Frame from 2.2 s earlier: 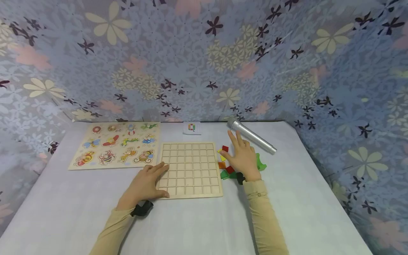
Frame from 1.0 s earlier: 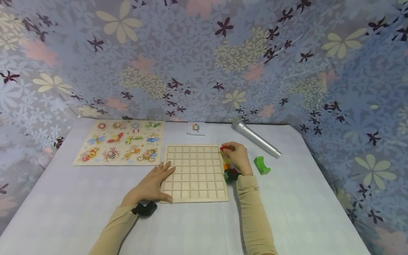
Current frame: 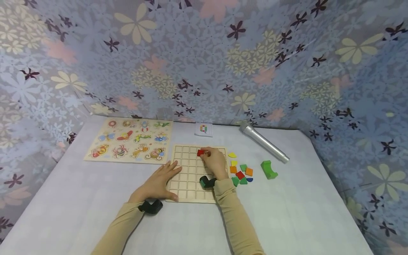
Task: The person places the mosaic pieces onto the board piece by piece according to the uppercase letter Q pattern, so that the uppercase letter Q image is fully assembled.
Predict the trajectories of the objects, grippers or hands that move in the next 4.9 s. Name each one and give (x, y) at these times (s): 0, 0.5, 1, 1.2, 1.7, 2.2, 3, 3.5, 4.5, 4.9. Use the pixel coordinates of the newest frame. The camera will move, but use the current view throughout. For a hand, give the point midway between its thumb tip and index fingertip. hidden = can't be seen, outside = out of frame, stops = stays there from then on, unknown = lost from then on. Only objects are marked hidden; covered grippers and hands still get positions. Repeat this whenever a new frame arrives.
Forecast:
yellow quarter-circle tile: (233, 155) (233, 155) (233, 155) (233, 155) (233, 156) (233, 152) (208, 155) stops
right hand: (206, 151) (206, 151) (217, 149) (236, 149) (235, 153) (234, 151) (217, 152) (213, 152) (238, 161) (237, 165)

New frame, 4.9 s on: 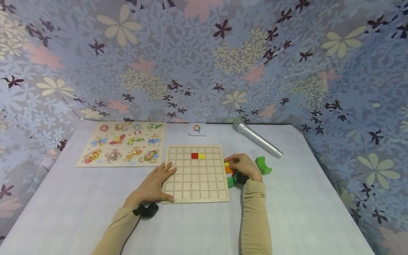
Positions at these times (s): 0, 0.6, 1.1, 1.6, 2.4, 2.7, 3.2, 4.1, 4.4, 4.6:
yellow quarter-circle tile: (227, 164) (229, 163) (231, 167) (227, 161) (205, 146) (191, 150) (188, 154) stops
right hand: (232, 162) (231, 161) (235, 160) (232, 158) (209, 147) (198, 150) (195, 152) (211, 147) (212, 149) (201, 152)

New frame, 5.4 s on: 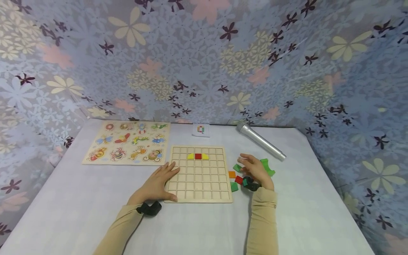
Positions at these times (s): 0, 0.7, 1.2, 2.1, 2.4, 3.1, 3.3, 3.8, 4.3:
green square tile: (237, 168) (235, 166) (233, 165) (205, 163) stops
blue semicircle tile: (250, 181) (250, 181) (250, 181) (250, 181) (250, 181) (250, 181) (250, 181) (250, 181) (241, 171)
right hand: (244, 156) (241, 161) (238, 162) (211, 162) (212, 160) (250, 175) (254, 175) (249, 177) (237, 169)

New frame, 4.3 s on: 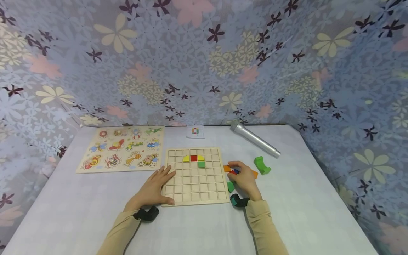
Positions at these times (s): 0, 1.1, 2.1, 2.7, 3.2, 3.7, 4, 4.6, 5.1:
orange square tile: (228, 169) (190, 166) (187, 164) stops
orange square tile: (255, 174) (255, 174) (255, 174) (254, 175) (241, 168) (233, 165) (208, 165) (187, 171) (187, 172)
right hand: (233, 168) (195, 164) (217, 160) (258, 176) (247, 167) (239, 162) (213, 162) (193, 168) (193, 169)

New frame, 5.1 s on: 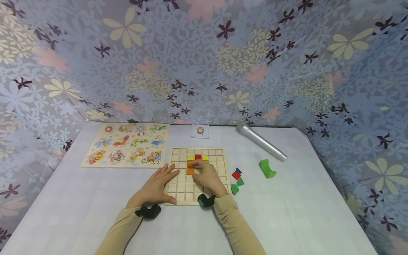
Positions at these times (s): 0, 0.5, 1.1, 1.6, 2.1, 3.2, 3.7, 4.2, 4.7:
red square tile: (237, 175) (237, 175) (236, 175) (236, 169) (209, 173) (198, 179) stops
green quarter-circle tile: (240, 182) (240, 182) (240, 182) (240, 182) (240, 182) (240, 182) (240, 182) (241, 182) (215, 181)
right hand: (196, 169) (235, 163) (241, 171) (241, 166) (214, 171) (213, 174) (248, 179) (247, 179) (220, 178)

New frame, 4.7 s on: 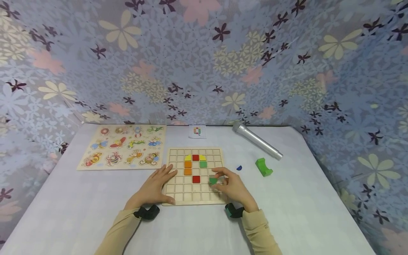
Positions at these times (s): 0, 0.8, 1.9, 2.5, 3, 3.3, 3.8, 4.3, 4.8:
green quarter-circle tile: (213, 181) (188, 180) stops
green quarter-circle tile: (232, 188) (232, 188) (232, 188) (233, 188) (244, 181) (244, 184) (240, 191) (239, 189) (244, 188)
right hand: (217, 178) (192, 178) (231, 170) (237, 182) (242, 177) (250, 179) (247, 183) (242, 183) (247, 182)

